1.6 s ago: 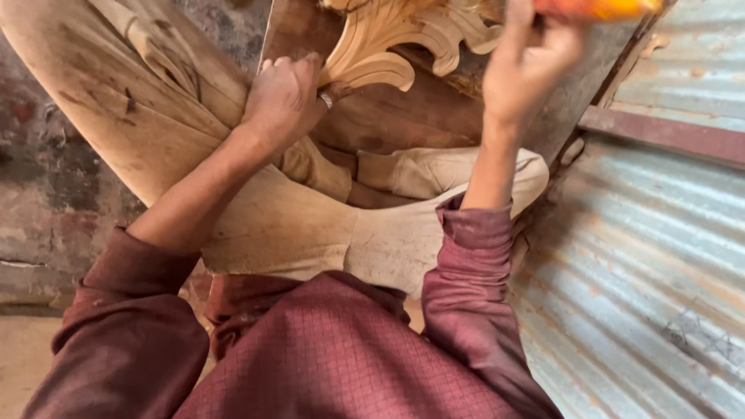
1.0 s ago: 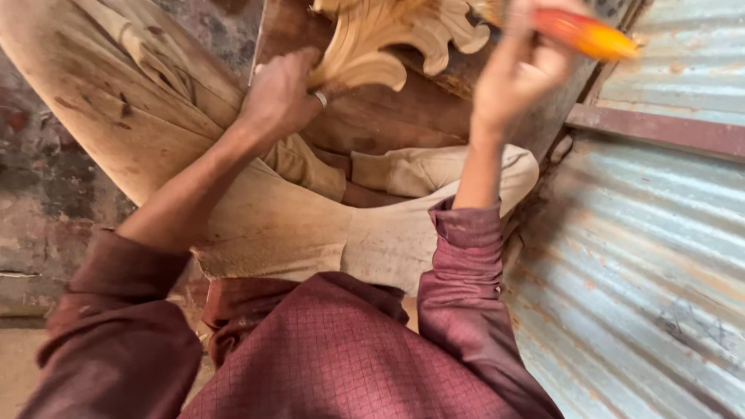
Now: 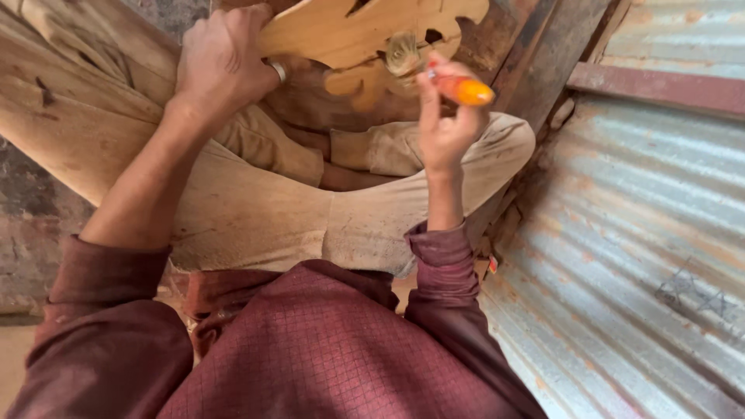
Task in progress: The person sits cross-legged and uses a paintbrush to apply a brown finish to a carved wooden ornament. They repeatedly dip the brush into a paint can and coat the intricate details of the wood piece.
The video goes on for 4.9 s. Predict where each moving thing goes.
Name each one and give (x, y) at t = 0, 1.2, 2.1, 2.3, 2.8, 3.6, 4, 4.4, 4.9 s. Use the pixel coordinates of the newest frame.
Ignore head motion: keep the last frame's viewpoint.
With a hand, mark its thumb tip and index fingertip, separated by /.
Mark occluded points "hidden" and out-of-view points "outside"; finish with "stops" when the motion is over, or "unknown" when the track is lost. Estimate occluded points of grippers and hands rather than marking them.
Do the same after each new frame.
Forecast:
paintbrush with red-orange handle: (440, 77) (505, 81) (447, 80) (489, 102) (492, 67) (488, 103) (451, 61) (479, 26) (553, 91)
carved wooden leaf ornament: (367, 33) (347, 3) (371, 0) (357, 2) outside (354, 10) (341, 8) (342, 4) (361, 4)
left hand: (291, 61)/(270, 21) (295, 23)/(266, 19) (307, 35)/(264, 36) (296, 28)/(267, 22) (298, 23)/(264, 17) (298, 12)/(272, 3) (282, 23)/outside (293, 30)/(249, 8) (292, 29)/outside
right hand: (431, 82)/(446, 74) (477, 61)/(494, 67) (443, 67)/(454, 71) (473, 79)/(487, 81) (492, 62)/(494, 60) (465, 89)/(484, 88) (443, 58)/(456, 51) (469, 31)/(475, 21) (545, 84)/(546, 84)

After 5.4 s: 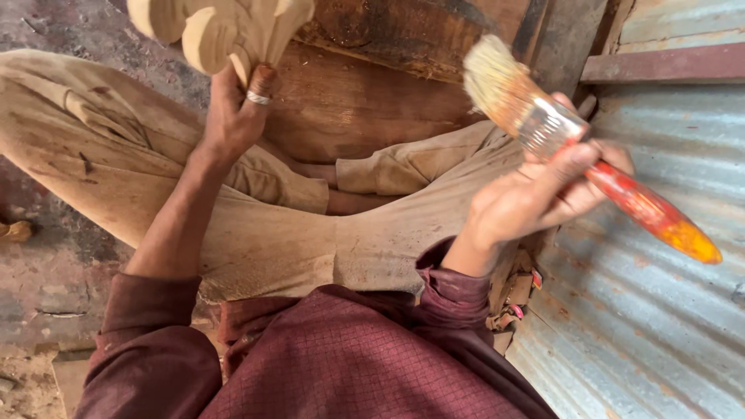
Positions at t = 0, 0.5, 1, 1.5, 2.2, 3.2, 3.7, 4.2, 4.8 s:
paintbrush with red-orange handle: (582, 154) (534, 114) (493, 51) (473, 54) (495, 100) (387, 43) hidden hidden hidden
carved wooden leaf ornament: (233, 29) (315, 33) (328, 28) (320, 25) (329, 26) (304, 18) outside (333, 14) outside
left hand: (273, 67)/(272, 76) (307, 89)/(277, 91) (304, 97)/(296, 86) (307, 93)/(284, 97) (308, 93)/(284, 106) (304, 77)/(298, 70) (306, 81)/(302, 57) (278, 72)/(296, 29) (291, 63)/(289, 43)
right hand: (592, 154)/(595, 145) (509, 82)/(538, 72) (422, 9)/(428, 7) (432, 13)/(447, 8) (464, 69)/(486, 62) (345, 8)/outside unknown

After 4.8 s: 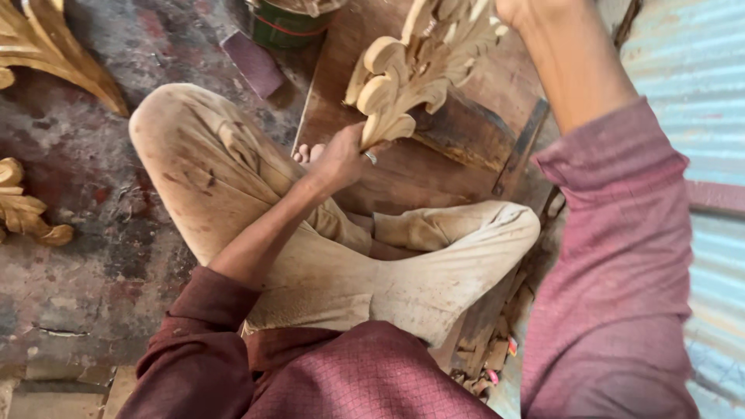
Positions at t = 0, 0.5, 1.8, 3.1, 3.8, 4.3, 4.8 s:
paintbrush with red-orange handle: hidden hidden (517, 151) (559, 142) (593, 174) (575, 196) (578, 208)
carved wooden leaf ornament: (425, 64) (426, 82) (408, 105) (412, 109) (440, 124) (415, 125) (433, 123)
left hand: (388, 146)/(385, 132) (377, 154)/(370, 139) (377, 164)/(353, 156) (376, 166)/(358, 158) (360, 165)/(381, 119) (330, 151)/(343, 100) (386, 150)/(366, 141)

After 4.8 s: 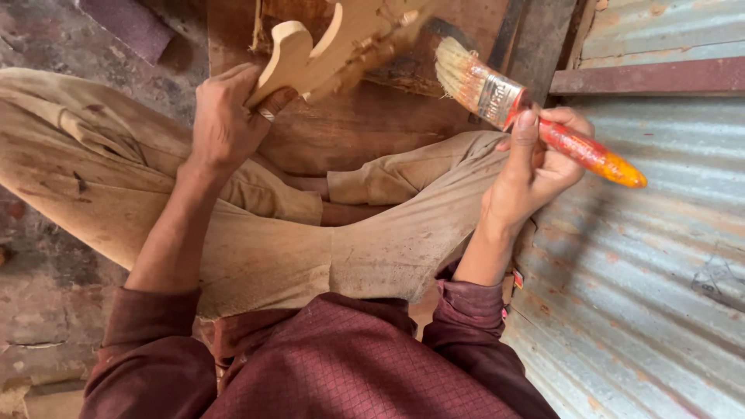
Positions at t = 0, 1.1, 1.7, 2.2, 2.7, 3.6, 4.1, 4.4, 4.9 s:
paintbrush with red-orange handle: (533, 119) (487, 115) (488, 128) (491, 108) (467, 125) (421, 147) (491, 128) (491, 96) (505, 84)
carved wooden leaf ornament: (343, 44) (355, 36) (349, 41) (336, 48) (332, 43) (347, 37) (416, 31) (436, 30) (448, 23)
left hand: (293, 94)/(267, 87) (293, 99)/(273, 88) (289, 96)/(272, 82) (289, 87)/(271, 79) (285, 93)/(270, 84) (286, 103)/(292, 64) (337, 95)/(344, 65) (363, 76)/(353, 82) (370, 65)/(381, 46)
right hand: (529, 116)/(543, 120) (478, 105)/(494, 107) (480, 122)/(495, 121) (485, 107)/(501, 105) (458, 122)/(477, 117) (388, 134)/(408, 129) (478, 104)/(498, 99) (486, 100)/(501, 94) (487, 83)/(504, 82)

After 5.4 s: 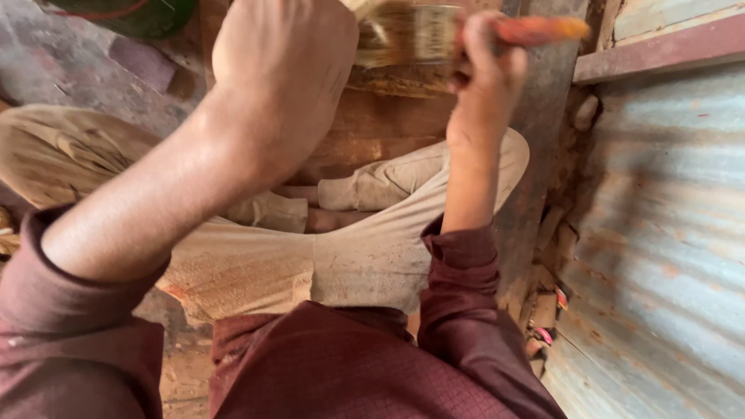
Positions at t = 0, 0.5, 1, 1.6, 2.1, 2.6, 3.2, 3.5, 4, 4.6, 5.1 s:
paintbrush with red-orange handle: (471, 31) (544, 38) (497, 81) (461, 138) (407, 110) (379, 131) (356, 130) (428, 133) (371, 146) (523, 105) (381, 33)
carved wooden leaf ornament: (363, 9) (362, 18) (334, 37) (281, 49) (291, 70) (301, 65) (273, 65) (275, 56) (254, 56) (262, 54) (274, 39)
left hand: (300, 57)/(298, 58) (290, 43)/(289, 51) (260, 66)/(248, 80) (244, 111)/(271, 67) (292, 123)/(282, 117) (290, 123)/(277, 113) (284, 113)/(272, 115) (273, 114)/(285, 118) (241, 104)/(255, 122) (244, 100)/(275, 138) (250, 131)/(277, 155)
right hand: (470, 32)/(471, 31) (566, 62)/(555, 47) (484, 73)/(502, 67) (471, 148)/(492, 140) (397, 108)/(419, 106) (357, 129)/(371, 123) (354, 134)/(366, 127) (425, 136)/(456, 132) (366, 162)/(402, 157) (531, 142)/(567, 113) (376, 53)/(418, 36)

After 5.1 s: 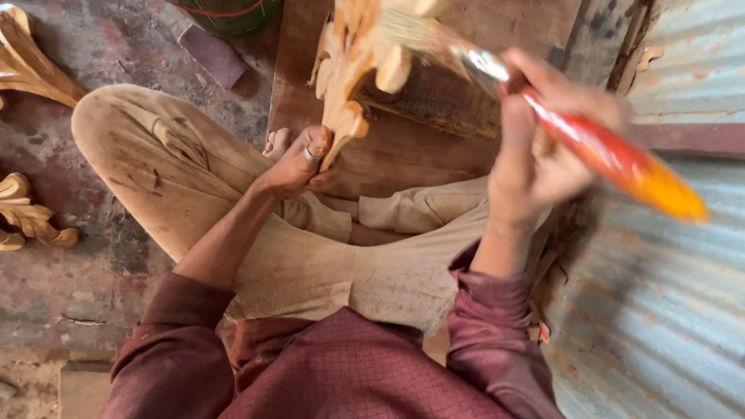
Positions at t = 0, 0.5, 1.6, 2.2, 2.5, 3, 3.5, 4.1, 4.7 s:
paintbrush with red-orange handle: (530, 95) (563, 133) (501, 139) (467, 119) (442, 110) (454, 95) (501, 96) (425, 114) (560, 151)
carved wooden leaf ornament: (359, 58) (388, 46) (341, 69) (346, 76) (346, 72) (332, 63) (340, 52) (341, 48) (308, 26)
left hand: (318, 139)/(329, 164) (328, 139)/(338, 168) (351, 128)/(349, 124) (351, 125)/(349, 115) (343, 125)/(349, 142) (328, 116)/(329, 132) (323, 111)/(328, 129) (323, 103)/(336, 124) (300, 95)/(311, 136)
right hand: (523, 111)/(562, 105) (552, 127)/(596, 124) (488, 142)/(507, 146) (462, 123)/(476, 126) (447, 117)/(451, 120) (453, 92)/(460, 92) (487, 75)/(491, 74) (420, 120)/(425, 113) (547, 144)/(558, 151)

